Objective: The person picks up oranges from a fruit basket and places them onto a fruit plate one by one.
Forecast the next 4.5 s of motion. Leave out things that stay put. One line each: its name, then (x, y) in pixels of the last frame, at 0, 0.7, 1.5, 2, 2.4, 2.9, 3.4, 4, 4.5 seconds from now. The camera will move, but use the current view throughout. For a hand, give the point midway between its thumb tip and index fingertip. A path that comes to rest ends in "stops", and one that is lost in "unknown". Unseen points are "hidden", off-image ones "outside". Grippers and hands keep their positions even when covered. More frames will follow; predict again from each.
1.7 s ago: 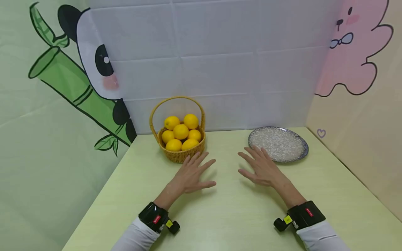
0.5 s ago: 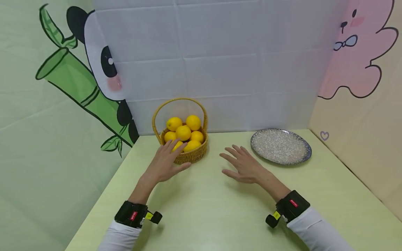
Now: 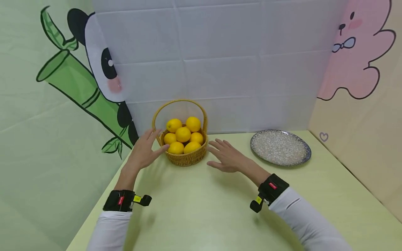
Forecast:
wicker fruit basket with handle: (184, 144) (184, 144) (183, 146) (186, 149) (188, 151) (193, 156) (198, 160) stops
yellow-orange citrus fruit: (183, 134) (183, 134) (183, 136) (186, 138) (188, 141) (193, 145) (196, 148) stops
yellow-orange citrus fruit: (193, 124) (193, 124) (192, 125) (194, 127) (195, 129) (200, 132) (203, 135) stops
left hand: (160, 138) (151, 118) (154, 123) (154, 129) (156, 131) (160, 136) (164, 139) stops
right hand: (202, 155) (193, 152) (193, 153) (198, 156) (202, 158) (209, 163) (214, 165) (214, 166) (210, 158)

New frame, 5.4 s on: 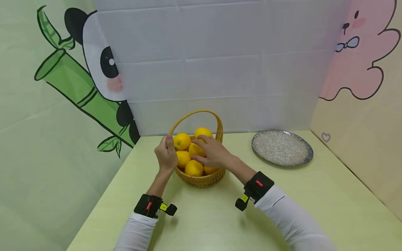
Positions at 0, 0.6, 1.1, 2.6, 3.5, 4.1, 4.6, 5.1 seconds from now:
yellow-orange citrus fruit: (197, 151) (197, 151) (198, 150) (198, 149) (212, 148) (227, 147) (242, 142) (259, 135)
right hand: (187, 149) (183, 151) (184, 151) (187, 150) (202, 149) (217, 149) (233, 144) (250, 136)

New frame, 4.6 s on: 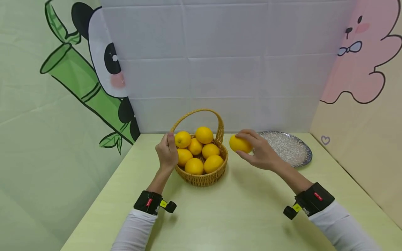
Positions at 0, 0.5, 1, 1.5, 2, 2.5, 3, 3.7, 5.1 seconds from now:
yellow-orange citrus fruit: (241, 144) (259, 137) (269, 134) (271, 134) (268, 137) (266, 140) (261, 143) stops
right hand: (231, 145) (249, 138) (259, 133) (260, 132) (258, 134) (256, 138) (251, 141) (250, 141) (246, 138)

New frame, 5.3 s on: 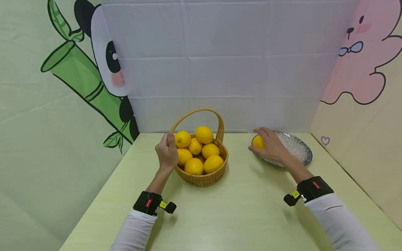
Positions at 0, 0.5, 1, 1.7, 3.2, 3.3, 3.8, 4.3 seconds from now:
wicker fruit basket with handle: (200, 161) (200, 161) (200, 161) (208, 155) hidden (208, 155) stops
left hand: (167, 140) (166, 140) (166, 140) (175, 136) unknown
right hand: (246, 139) (238, 143) (223, 147) (206, 141) (195, 133) stops

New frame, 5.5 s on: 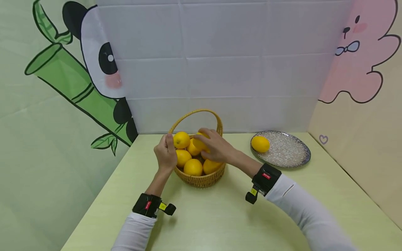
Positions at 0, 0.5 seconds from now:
yellow-orange citrus fruit: (202, 142) (211, 146)
right hand: (192, 144) (202, 149)

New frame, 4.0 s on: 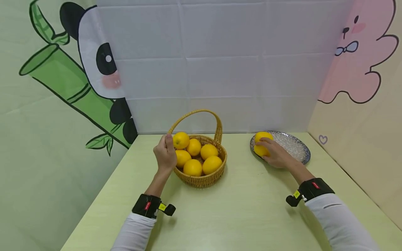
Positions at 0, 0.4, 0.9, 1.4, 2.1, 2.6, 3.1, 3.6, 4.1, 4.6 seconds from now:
right hand: (253, 151) (252, 150) (252, 150) (250, 149) (249, 140) (246, 137) (236, 137) (224, 141) (211, 146) (201, 149)

